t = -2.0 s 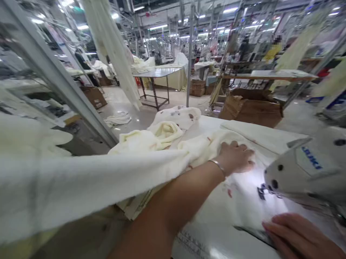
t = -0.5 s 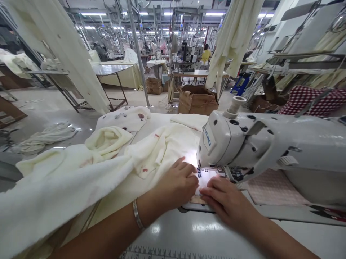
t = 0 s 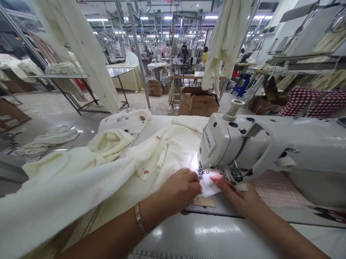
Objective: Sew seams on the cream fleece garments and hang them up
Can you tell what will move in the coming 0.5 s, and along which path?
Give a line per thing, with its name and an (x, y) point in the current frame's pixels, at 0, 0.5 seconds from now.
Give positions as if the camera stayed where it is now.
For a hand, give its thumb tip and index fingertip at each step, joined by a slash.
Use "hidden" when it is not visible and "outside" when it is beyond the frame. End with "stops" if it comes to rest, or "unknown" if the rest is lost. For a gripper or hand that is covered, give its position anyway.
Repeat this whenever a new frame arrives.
left hand: (202, 189)/(199, 194) (201, 175)/(195, 176)

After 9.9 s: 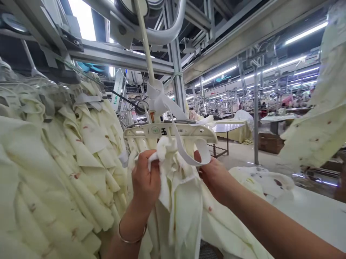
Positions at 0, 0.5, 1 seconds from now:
cream fleece garment with small prints: (227, 230) (227, 230) (249, 239)

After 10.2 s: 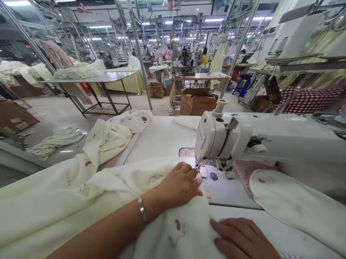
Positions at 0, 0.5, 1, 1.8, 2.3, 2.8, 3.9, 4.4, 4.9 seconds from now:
cream fleece garment with small prints: (119, 191) (129, 191) (131, 188) (128, 165) (118, 168) (103, 201) outside outside (99, 209)
left hand: (202, 194)/(200, 182) outside/(215, 232) (208, 245)/(209, 214) (190, 183)/(193, 169) (195, 190)/(192, 171) (178, 179)/(179, 167) outside outside (184, 175)/(184, 177)

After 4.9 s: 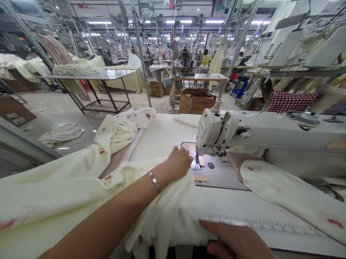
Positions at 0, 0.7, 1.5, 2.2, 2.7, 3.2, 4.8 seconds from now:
cream fleece garment with small prints: (119, 187) (125, 195) (137, 174) (143, 176) (144, 176) (143, 174) (140, 145)
left hand: (187, 164)/(187, 166) (195, 189)/(193, 179) (198, 177)/(195, 176) (195, 181)/(196, 185) (196, 177)/(197, 180) (198, 180)/(201, 179) (187, 142)/(189, 138)
right hand: (211, 227)/(197, 211) (204, 173)/(197, 171) (212, 171)/(207, 170) (213, 191)/(207, 192) (215, 185)/(207, 184) (211, 197)/(207, 198) (213, 165)/(208, 166)

